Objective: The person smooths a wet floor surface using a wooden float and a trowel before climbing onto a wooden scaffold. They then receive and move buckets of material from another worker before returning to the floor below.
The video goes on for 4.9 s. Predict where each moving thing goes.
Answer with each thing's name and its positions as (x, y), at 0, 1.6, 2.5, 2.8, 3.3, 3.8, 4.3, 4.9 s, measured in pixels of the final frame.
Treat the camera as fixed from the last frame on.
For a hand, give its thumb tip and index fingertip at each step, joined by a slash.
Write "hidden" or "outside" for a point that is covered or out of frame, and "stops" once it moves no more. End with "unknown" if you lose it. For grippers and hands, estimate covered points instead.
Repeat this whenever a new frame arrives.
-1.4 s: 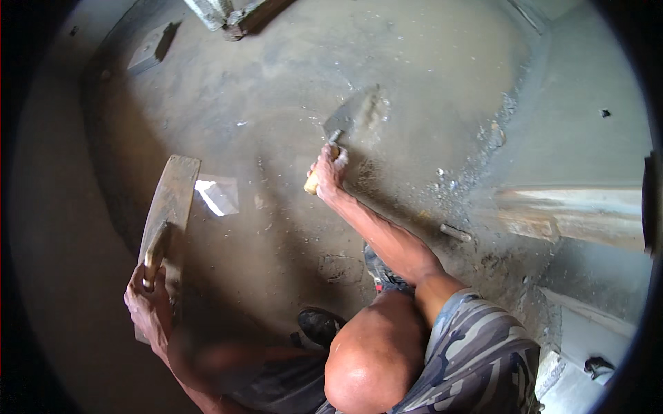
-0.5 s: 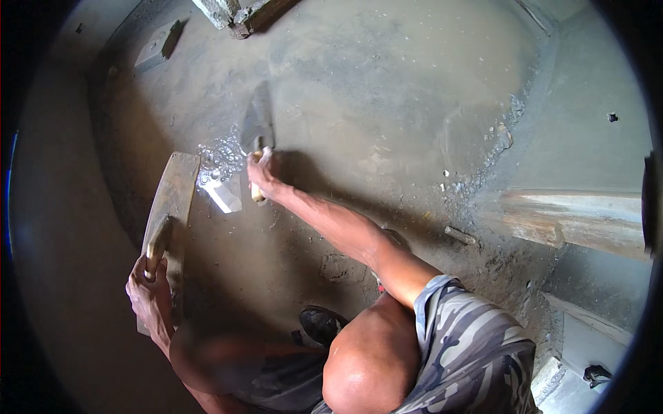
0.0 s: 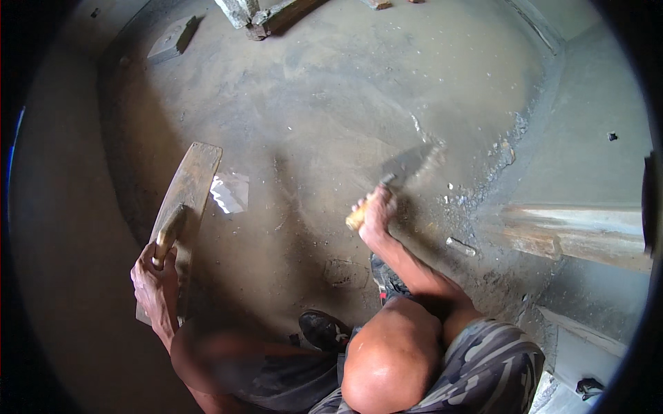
long wooden float: (176, 228) (177, 229) (209, 206) (172, 236) (177, 231) (185, 221) (192, 220) (180, 223)
pointed steel trowel with wooden handle: (394, 178) (265, 134) (299, 131) (346, 159) (323, 180) (381, 199) (382, 242) (426, 285)
left hand: (171, 251)/(155, 245) (172, 251)/(158, 244) (196, 228)/(182, 222) (166, 255)/(154, 249) (169, 254)/(158, 245) (179, 236)/(164, 223) (183, 232)/(168, 214) (179, 233)/(166, 218)
right hand: (377, 183)/(375, 191) (259, 146)/(266, 151) (288, 145)/(297, 144) (335, 170)/(337, 175) (318, 198)/(320, 203) (380, 208)/(378, 216) (381, 255)/(381, 259) (431, 295)/(424, 306)

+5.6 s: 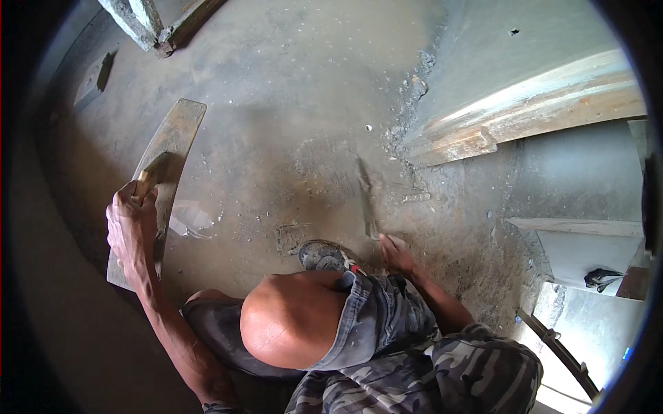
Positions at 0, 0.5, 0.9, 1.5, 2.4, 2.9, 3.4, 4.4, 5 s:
pointed steel trowel with wooden handle: (372, 219) (328, 214) (398, 223) (318, 183) (347, 114) (367, 167) (356, 190) (243, 217) (364, 218)
left hand: (155, 190)/(141, 182) (152, 189)/(138, 183) (149, 191)/(137, 185) (150, 189)/(136, 185) (150, 191)/(136, 186) (150, 191)/(136, 188) (145, 197)/(132, 193) (144, 191)/(131, 185) (145, 189)/(134, 183)
right hand: (383, 238)/(384, 243) (349, 229)/(351, 234) (405, 234)/(400, 246) (325, 197)/(328, 211) (342, 118)/(340, 129) (364, 166)/(358, 174) (346, 191)/(342, 202) (258, 224)/(265, 229) (379, 236)/(384, 245)

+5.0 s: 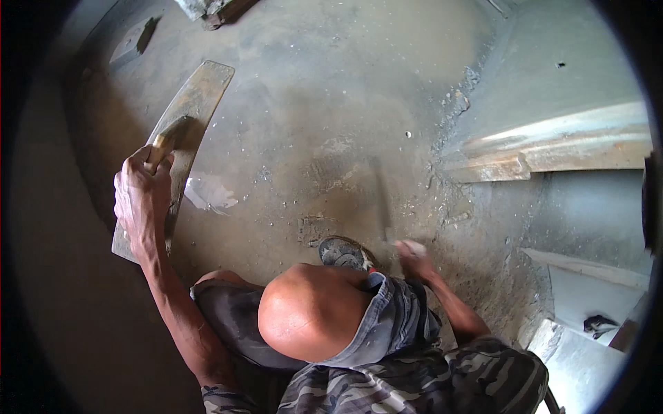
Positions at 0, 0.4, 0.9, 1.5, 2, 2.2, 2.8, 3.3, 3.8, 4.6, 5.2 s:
long wooden float: (172, 147) (170, 147) (177, 141) (162, 143) (130, 154) (128, 160) (146, 142) (168, 129) (137, 161) (125, 171) (135, 165)
pointed steel trowel with wooden handle: (387, 223) (400, 229) (346, 221) (410, 230) (198, 159) (199, 130) (304, 111) (230, 118) (332, 129) (288, 116) (224, 137)
left hand: (167, 159)/(156, 151) (163, 158)/(149, 152) (164, 156)/(153, 146) (152, 162)/(138, 156) (128, 178)/(109, 180) (117, 197)/(100, 197) (135, 171)/(119, 166) (156, 154)/(139, 147) (127, 190)/(110, 185) (124, 191)/(106, 191) (130, 190)/(112, 185)
right hand: (399, 243)/(402, 252) (409, 247)/(407, 256) (368, 244)/(369, 245) (414, 247)/(416, 259) (198, 172)/(204, 175) (186, 150)/(192, 157) (293, 122)/(294, 132) (229, 129)/(233, 138) (317, 135)/(317, 143) (285, 119)/(286, 126) (227, 146)/(234, 154)

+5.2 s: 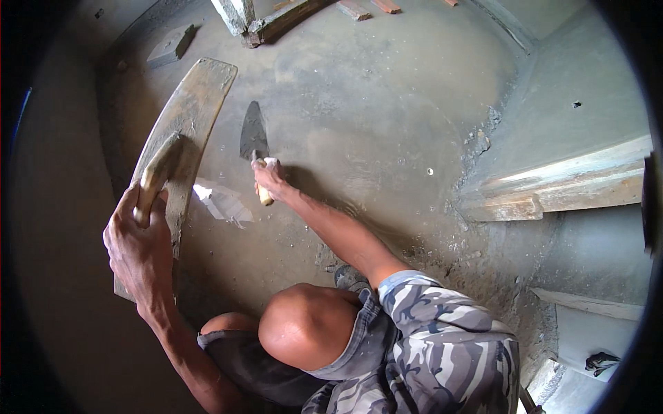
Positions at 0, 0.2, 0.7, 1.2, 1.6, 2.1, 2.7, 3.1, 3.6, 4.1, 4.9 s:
pointed steel trowel with wooden handle: (256, 150) (318, 140) (305, 164) (266, 129) (367, 154) (249, 151) (352, 155) (272, 140) (381, 167) (277, 138) (282, 159)
right hand: (258, 160)/(263, 168) (306, 149)/(309, 158) (302, 177)/(305, 185) (253, 141)/(255, 150) (350, 158)/(349, 166) (250, 158)/(255, 166) (347, 165)/(347, 175) (261, 155)/(263, 163) (366, 170)/(363, 180) (278, 144)/(281, 153) (274, 173)/(279, 180)

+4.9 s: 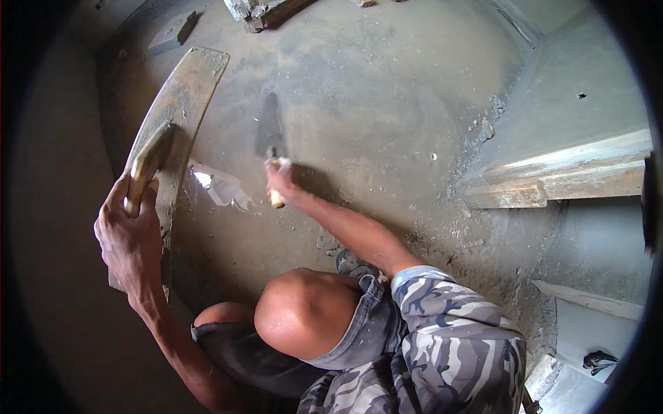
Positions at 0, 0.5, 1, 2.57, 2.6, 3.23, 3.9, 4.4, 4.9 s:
long wooden float: (162, 153) (156, 156) (158, 156) (154, 159) (153, 159) (156, 159) (156, 157) (147, 162) (170, 149)
pointed steel trowel with wooden handle: (272, 148) (357, 162) (353, 169) (268, 143) (257, 143) (387, 145) (267, 109) (370, 141) (282, 116)
left hand: (145, 187)/(127, 177) (138, 189)/(120, 179) (142, 187)/(127, 176) (138, 191)/(120, 183) (139, 189)/(121, 181) (144, 189)/(127, 179) (147, 185)/(126, 181) (144, 188)/(125, 179) (156, 175)/(137, 166)
right hand: (265, 162)/(270, 169) (351, 178)/(349, 185) (351, 185)/(353, 192) (270, 154)/(272, 164) (259, 151)/(262, 162) (379, 144)/(377, 152) (257, 117)/(258, 126) (368, 139)/(365, 151) (275, 123)/(276, 133)

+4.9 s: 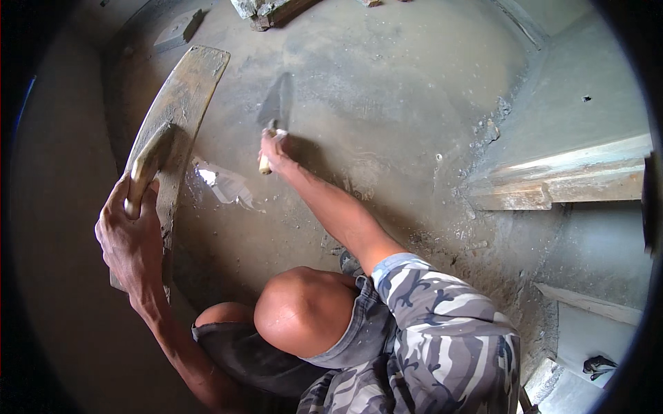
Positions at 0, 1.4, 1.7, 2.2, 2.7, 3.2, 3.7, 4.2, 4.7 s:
long wooden float: (162, 155) (148, 166) (146, 169) (135, 177) (154, 163) (156, 153) (223, 126) (228, 161) (245, 155)
pointed steel trowel with wooden handle: (273, 120) (366, 147) (279, 141) (310, 131) (285, 156) (382, 161) (403, 104) (434, 122) (350, 87)
left hand: (149, 181)/(130, 173) (139, 194)/(119, 188) (136, 197)/(119, 188) (132, 203)/(113, 196) (142, 192)/(126, 182) (151, 175)/(132, 169) (207, 149)/(200, 136) (220, 178)/(221, 170) (254, 143)/(257, 142)
right hand: (267, 127)/(268, 137) (350, 149)/(349, 157) (279, 152)/(281, 159) (305, 137)/(306, 147) (286, 168)/(289, 176) (381, 166)/(381, 173) (411, 131)/(415, 126) (445, 158)/(456, 147) (370, 117)/(390, 107)

